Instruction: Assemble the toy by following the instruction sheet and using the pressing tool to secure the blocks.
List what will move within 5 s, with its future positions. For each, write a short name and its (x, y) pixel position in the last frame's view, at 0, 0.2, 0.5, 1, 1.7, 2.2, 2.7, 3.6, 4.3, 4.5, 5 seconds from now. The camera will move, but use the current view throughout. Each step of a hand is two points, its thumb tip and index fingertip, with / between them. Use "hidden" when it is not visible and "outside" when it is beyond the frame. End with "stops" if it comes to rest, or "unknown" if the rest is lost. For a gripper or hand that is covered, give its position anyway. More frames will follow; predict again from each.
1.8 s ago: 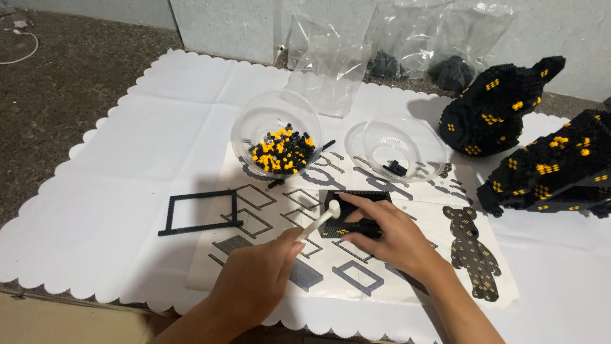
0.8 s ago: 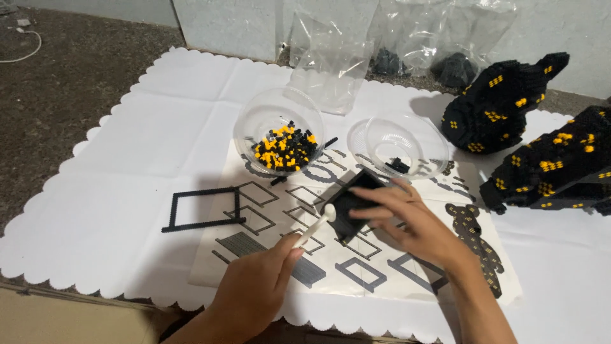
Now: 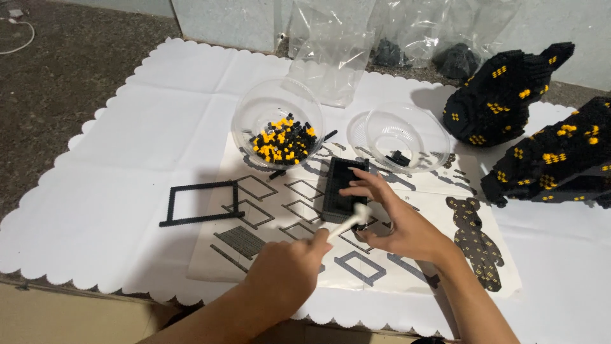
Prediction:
small white plastic mallet: (342, 227) (349, 207) (345, 222) (351, 217) (333, 208) (330, 211) (331, 216) (321, 206) (346, 219) (336, 193) (325, 225)
black brick box with yellow marks: (345, 190) (347, 191) (347, 190) (348, 193) (351, 193) (352, 193) (352, 193) (360, 193) (356, 192) (358, 193) (341, 208)
left hand: (327, 250)/(321, 239) (330, 234)/(333, 214) (328, 245)/(330, 228) (331, 244)/(335, 223) (308, 240)/(322, 221) (304, 243)/(314, 221) (313, 243)/(320, 226) (301, 228)/(308, 217) (330, 233)/(327, 236) (322, 217)/(321, 218) (307, 249)/(308, 244)
right hand: (363, 234)/(351, 172) (364, 235)/(354, 170) (364, 234)/(357, 163) (363, 235)/(359, 167) (359, 236)/(352, 185) (356, 235)/(351, 181) (364, 244)/(361, 166) (365, 242)/(360, 177) (374, 227)/(363, 173) (359, 231)/(361, 175) (354, 234)/(343, 187)

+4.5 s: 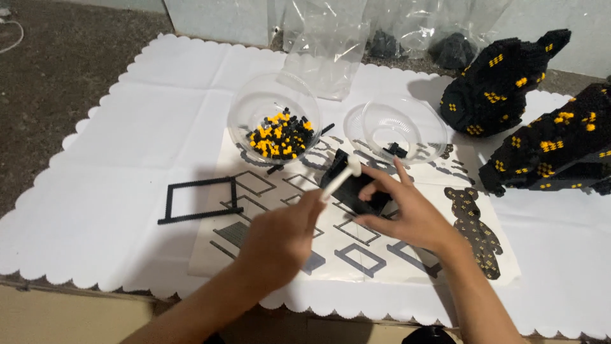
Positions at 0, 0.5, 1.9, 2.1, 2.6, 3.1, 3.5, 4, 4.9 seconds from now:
small white plastic mallet: (334, 185) (323, 218) (326, 217) (321, 203) (326, 225) (316, 201) (325, 215) (317, 212) (293, 218)
black brick box with yellow marks: (356, 185) (340, 201) (351, 204) (346, 205) (342, 203) (347, 205) (329, 196) stops
left hand: (320, 209)/(319, 211) (306, 242)/(307, 237) (300, 253)/(308, 228) (298, 240)/(303, 217) (304, 259)/(301, 241) (297, 233)/(293, 210) (297, 249)/(310, 226) (299, 250)/(303, 222) (277, 247)/(276, 224)
right hand: (357, 223)/(359, 168) (352, 226)/(341, 180) (360, 229)/(348, 185) (339, 234)/(330, 197) (342, 234)/(331, 186) (330, 256)/(333, 183) (337, 240)/(336, 171) (337, 239)/(335, 174) (339, 240)/(334, 180)

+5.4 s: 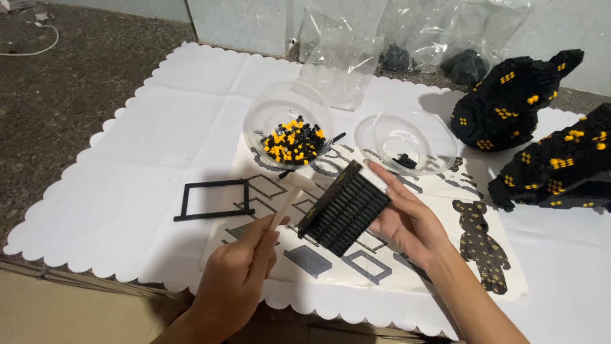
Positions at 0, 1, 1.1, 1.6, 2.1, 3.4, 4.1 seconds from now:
small white plastic mallet: (284, 207) (296, 215) (296, 224) (308, 241) (310, 247) (298, 227) (324, 231)
left hand: (269, 236)/(287, 219) (283, 252)/(282, 217) (281, 254)/(281, 225) (292, 271)/(293, 241) (292, 279)/(296, 242) (281, 255)/(288, 229) (308, 259)/(310, 235)
right hand: (385, 194)/(369, 166) (358, 207)/(356, 184) (359, 208)/(356, 183) (360, 206)/(357, 182) (361, 208)/(357, 184) (336, 236)/(357, 186) (355, 245)/(358, 180)

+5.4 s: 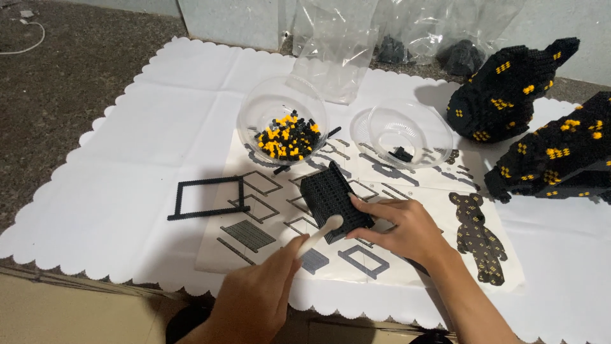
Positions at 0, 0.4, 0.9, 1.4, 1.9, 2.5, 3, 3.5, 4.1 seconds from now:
small white plastic mallet: (313, 240) (332, 238) (350, 229) (319, 247) (316, 229) (294, 211) (303, 214) (306, 206) (311, 192)
black brick box with yellow marks: (335, 202) (334, 202) (334, 202) (335, 203) (339, 211) (344, 211) (347, 218) stops
left hand: (296, 267)/(304, 238) (312, 268)/(322, 235) (329, 255)/(337, 221) (300, 276)/(307, 237) (284, 263)/(301, 229) (276, 245)/(280, 213) (282, 246)/(290, 213) (267, 246)/(293, 204) (265, 232)/(298, 197)
right hand: (350, 236)/(352, 200) (352, 250)/(348, 191) (354, 250)/(349, 193) (358, 243)/(349, 194) (370, 235)/(353, 194) (378, 228)/(357, 191) (385, 225)/(358, 198) stops

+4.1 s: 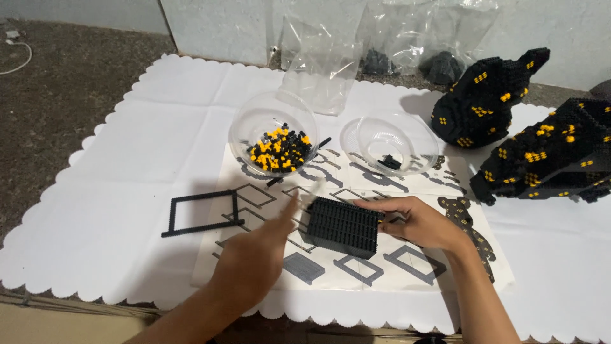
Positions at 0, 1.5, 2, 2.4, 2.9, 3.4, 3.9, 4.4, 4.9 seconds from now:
small white plastic mallet: (305, 199) (300, 221) (339, 242) (366, 245) (390, 224) (326, 193) hidden hidden hidden
black brick box with yellow marks: (342, 226) (347, 229) (345, 227) (344, 228) (341, 229) (341, 231) (339, 220) (345, 196) (347, 186)
left hand: (260, 240)/(292, 204) (278, 268)/(288, 219) (314, 275)/(324, 236) (343, 269)/(351, 238) (367, 249)/(372, 220) (290, 233)/(319, 189) (292, 237)/(297, 189) (321, 213)/(324, 179) (319, 200)/(316, 166)
right hand: (381, 226)/(353, 204) (384, 227)/(358, 205) (385, 227)/(354, 205) (389, 230)/(355, 206) (384, 232)/(356, 205) (377, 228)/(356, 207) (376, 219)/(364, 202) (383, 208)/(369, 188) (396, 205)/(380, 189)

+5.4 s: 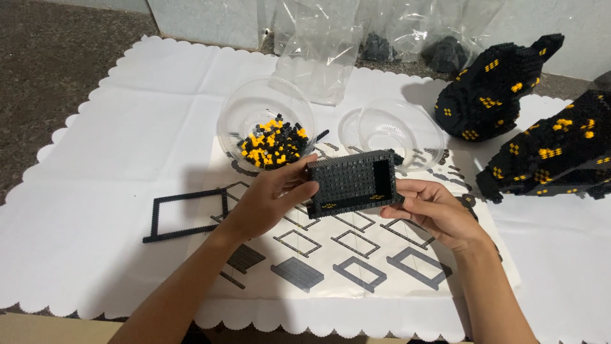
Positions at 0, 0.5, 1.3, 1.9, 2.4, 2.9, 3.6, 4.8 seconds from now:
black brick box with yellow marks: (352, 183) (350, 190) (352, 202) (354, 198) (355, 196) (341, 156) (417, 168) (324, 230)
black rectangular brick frame: (190, 214) (190, 214) (190, 214) (190, 214) (190, 214) (190, 214) (190, 214) (248, 189)
left hand: (316, 189)/(316, 156) (316, 186)/(320, 162) (318, 195)/(326, 176) (323, 186)/(325, 176) (333, 223)/(328, 176) (344, 196)/(312, 157) (322, 181)/(319, 160) (252, 213)/(266, 192)
right hand: (402, 203)/(383, 186) (396, 209)/(379, 178) (398, 186)/(377, 173) (392, 181)/(374, 183) (398, 174)/(376, 183) (407, 205)/(363, 163) (447, 160)/(432, 156) (355, 200)/(338, 219)

